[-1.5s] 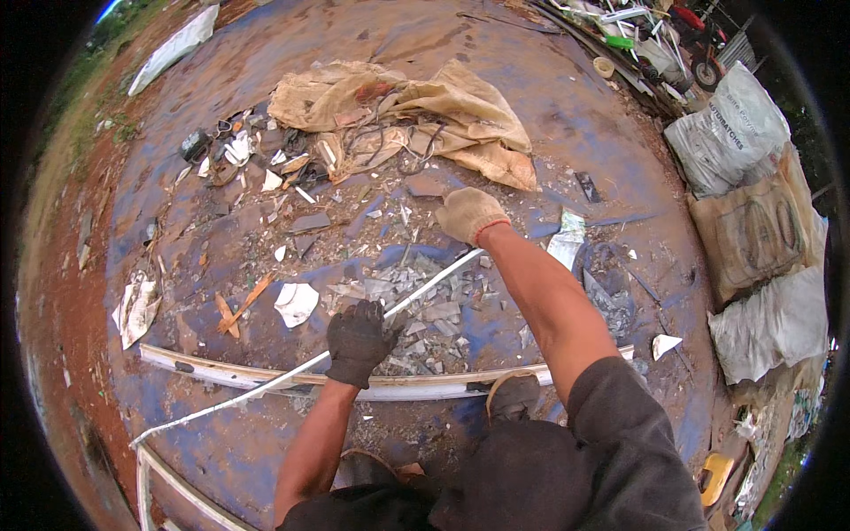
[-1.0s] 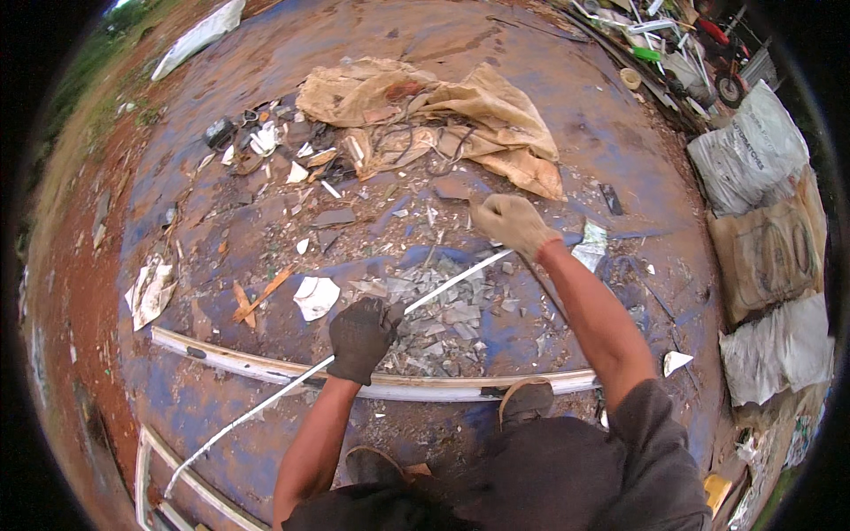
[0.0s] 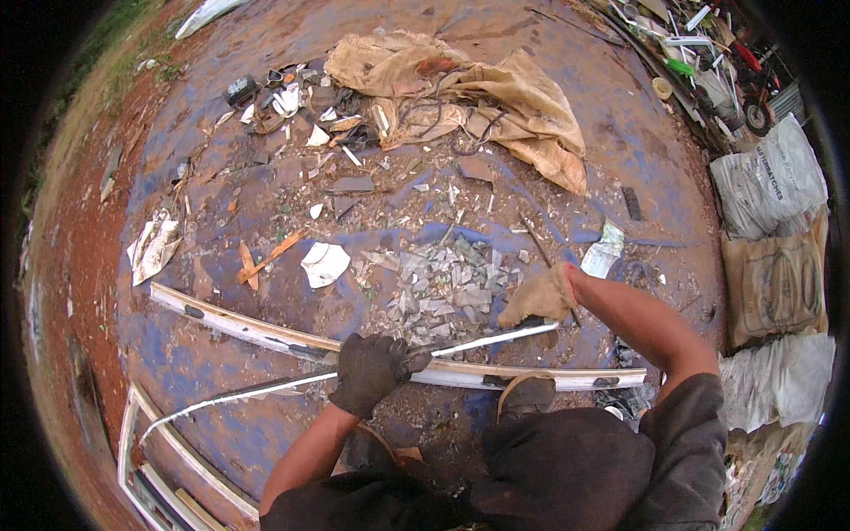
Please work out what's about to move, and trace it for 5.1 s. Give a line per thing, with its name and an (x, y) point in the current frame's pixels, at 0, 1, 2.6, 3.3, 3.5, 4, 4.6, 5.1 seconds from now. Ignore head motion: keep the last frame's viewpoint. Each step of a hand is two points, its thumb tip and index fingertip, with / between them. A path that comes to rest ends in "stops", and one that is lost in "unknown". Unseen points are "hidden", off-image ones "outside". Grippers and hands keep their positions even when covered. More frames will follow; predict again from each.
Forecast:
long thin white trim strip: (332, 376) (317, 356) (302, 358) (308, 386) (334, 382) (312, 353) (347, 370) (350, 349)
left hand: (419, 365)/(401, 353) (402, 329)/(382, 325) (387, 326)/(367, 323) (400, 335)/(379, 293) (444, 377)/(419, 338) (428, 335)/(411, 303) (420, 335)/(431, 344) (426, 344)/(420, 327)
right hand: (534, 333)/(516, 331) (554, 189)/(561, 185) (420, 296)/(431, 291) (449, 324)/(460, 316) (448, 312)/(460, 301) (436, 298)/(431, 328) (448, 340)/(441, 331) (443, 322)/(454, 310)

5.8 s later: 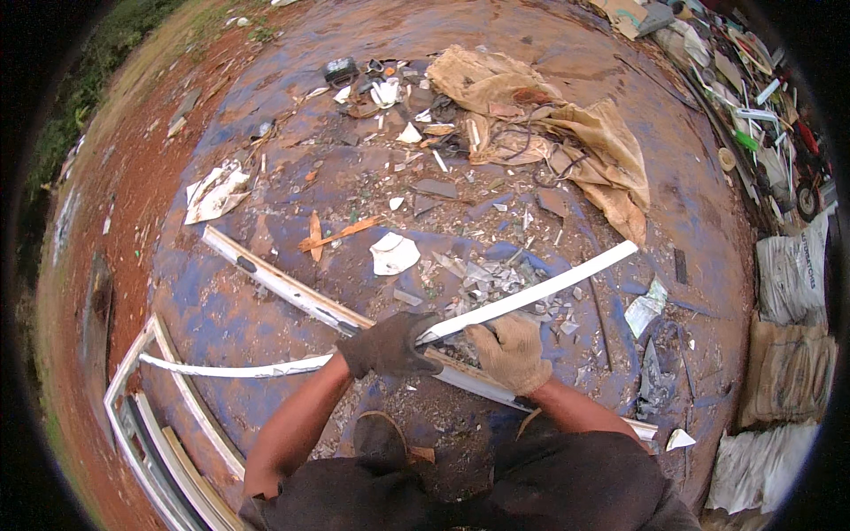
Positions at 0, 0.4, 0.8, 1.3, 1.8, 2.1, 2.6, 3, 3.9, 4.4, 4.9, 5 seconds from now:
long thin white trim strip: (388, 346) (384, 345) (394, 319) (391, 325) (398, 328) (396, 324) (400, 327) (389, 330) (451, 335) (451, 322) (457, 321) (461, 321)
left hand: (439, 370)/(444, 314) (452, 350)/(457, 313) (476, 320)/(481, 288) (444, 325)/(438, 300) (453, 333)/(438, 311) (446, 335)/(443, 302) (422, 342)/(424, 300) (428, 334)/(417, 310) (474, 250)/(475, 290) (480, 310)/(469, 311) stops
right hand: (468, 333)/(472, 327) (475, 356)/(494, 361) (472, 393)/(486, 391) (473, 295)/(464, 327) (465, 320)/(468, 312) (453, 338)/(464, 341) (450, 321)/(452, 333) (474, 346)/(490, 338) (549, 329)/(560, 319) (548, 314)/(560, 292) (497, 307)/(491, 333) (497, 315)/(494, 330)

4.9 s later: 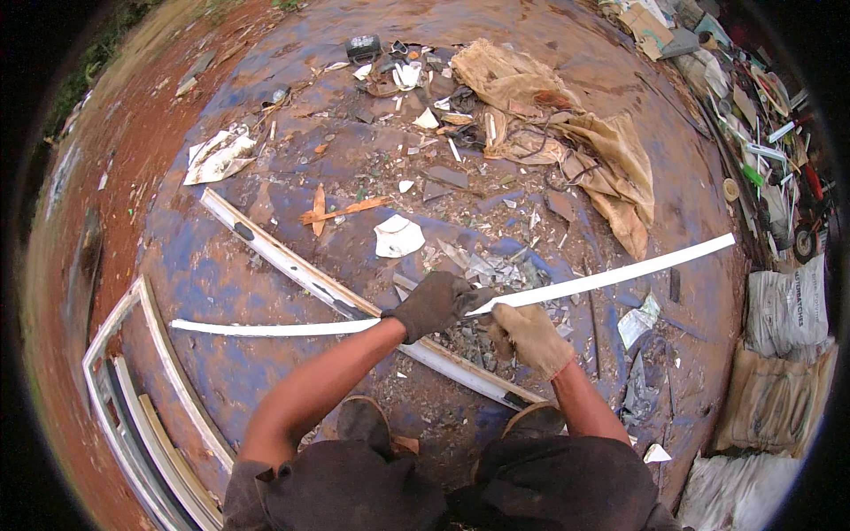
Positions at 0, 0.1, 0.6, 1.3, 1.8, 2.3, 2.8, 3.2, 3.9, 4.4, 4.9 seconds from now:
long thin white trim strip: (456, 312) (459, 312) (461, 296) (460, 300) (468, 310) (466, 316) (471, 318) (468, 322) (466, 325) (469, 324) (473, 317)
left hand: (472, 302)/(464, 296) (476, 301)/(465, 297) (491, 276)/(461, 294) (470, 289)/(465, 292) (477, 296)/(467, 297) (492, 295)/(481, 306) (465, 277)/(456, 290) (457, 271)/(446, 274) (461, 315)/(447, 334) (457, 344)/(452, 323) (447, 351)/(453, 325)
right hand: (498, 302)/(488, 327) (497, 310)/(492, 325) (458, 342)/(468, 337) (474, 306)/(472, 315) (481, 291)/(476, 310) (480, 310)/(481, 323) (482, 309)/(486, 327) (488, 309)/(485, 331) (488, 313)/(489, 338) (475, 316)/(471, 342) (461, 335)/(470, 331)

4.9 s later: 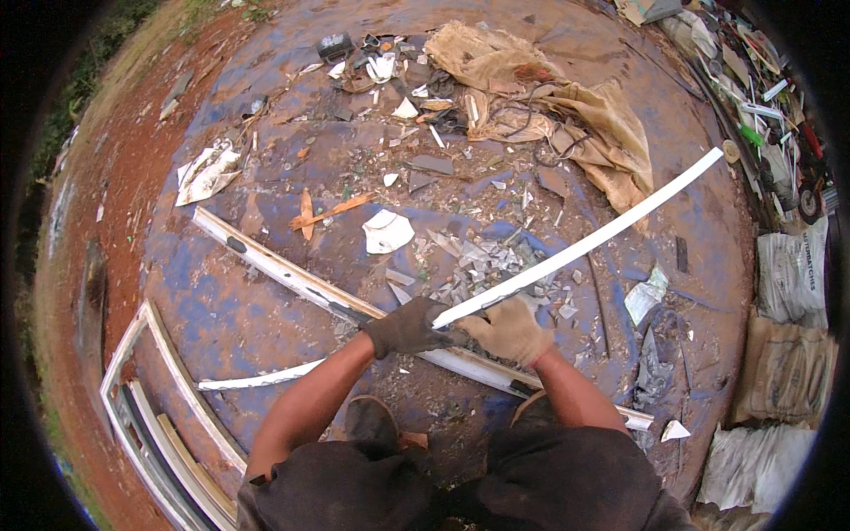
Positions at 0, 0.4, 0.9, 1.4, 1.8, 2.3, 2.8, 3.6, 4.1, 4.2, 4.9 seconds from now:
long thin white trim strip: (471, 305) (464, 304) (476, 303) (468, 306) (474, 311) (469, 305) (473, 306) (452, 311) (492, 290) (488, 288) (488, 274)
left hand: (450, 342)/(453, 315) (448, 342)/(450, 311) (455, 347)/(449, 321) (451, 345)/(450, 315) (452, 348)/(451, 317) (448, 336)/(449, 316) (464, 338)/(455, 319) (438, 339)/(436, 316) (477, 324)/(474, 298) (475, 318)/(473, 291) (447, 302)/(442, 304)
right hand: (460, 325)/(469, 320) (486, 322)/(506, 330) (482, 311)/(489, 321) (502, 327)/(518, 322) (512, 290)/(514, 309) (465, 338)/(477, 336) (505, 288)/(507, 309) (454, 309)/(468, 337) (513, 293)/(495, 285) (509, 294)/(500, 286) (460, 300)/(465, 304)

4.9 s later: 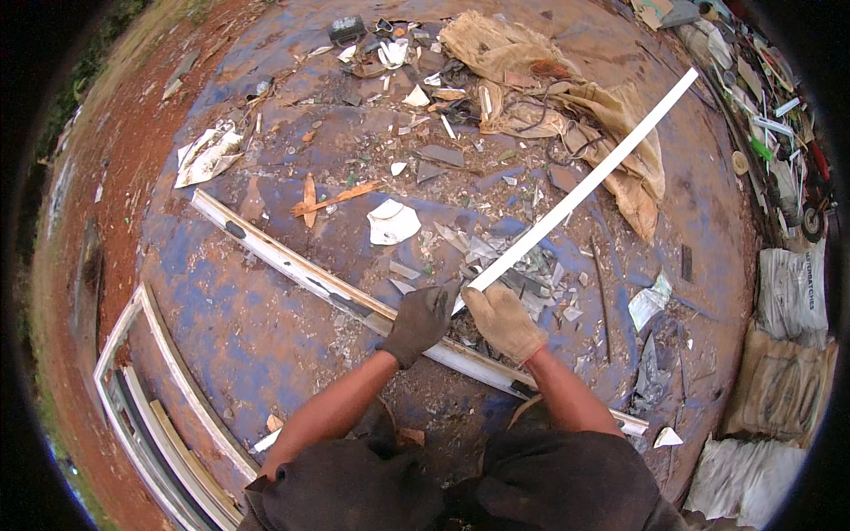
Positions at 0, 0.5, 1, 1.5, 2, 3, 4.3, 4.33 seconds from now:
long thin white trim strip: (494, 271) (494, 254) (510, 255) (517, 242) (527, 233) (543, 214) (526, 174) (530, 168)
left hand: (450, 298)/(445, 299) (468, 271)/(469, 275) (495, 259)/(482, 267) (483, 254)/(471, 265) (496, 249)/(491, 247) (493, 251)/(501, 265) (474, 242)/(472, 247) (473, 238)/(473, 248)
right hand: (465, 297)/(469, 301) (481, 275)/(489, 282) (496, 306)/(506, 306) (493, 274)/(500, 283) (515, 293)/(518, 286) (532, 229)/(508, 229) (512, 170)/(507, 184) (513, 169)/(508, 181)

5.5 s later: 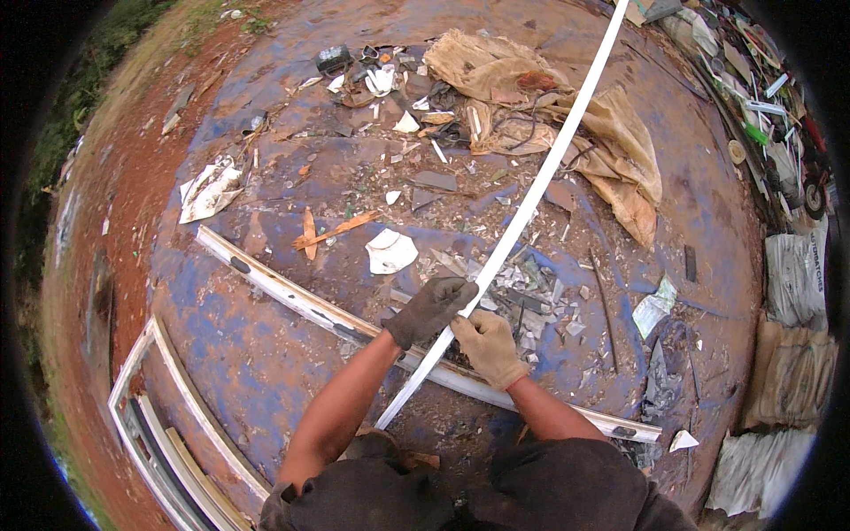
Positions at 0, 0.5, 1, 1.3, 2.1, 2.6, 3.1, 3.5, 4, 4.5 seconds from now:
long thin white trim strip: (525, 212) (525, 214) (484, 210) (485, 209) (489, 207) (489, 207) (489, 212) stops
left hand: (474, 291)/(465, 305) (444, 287)/(449, 309) (437, 295)/(441, 304) (441, 300)/(451, 298) (442, 293)/(444, 291) (438, 289)/(437, 289) (424, 304)/(422, 297) (424, 310)/(428, 308) (430, 304)/(427, 302) (430, 301)/(430, 324)
right hand: (455, 322)/(462, 331) (450, 332)/(458, 337) (424, 342)/(439, 342) (424, 335)/(441, 341) (455, 322)/(451, 328) (436, 309)/(440, 319) (431, 309)/(443, 323) (431, 348)/(441, 341) (421, 342)/(428, 340) (443, 338)/(447, 318)

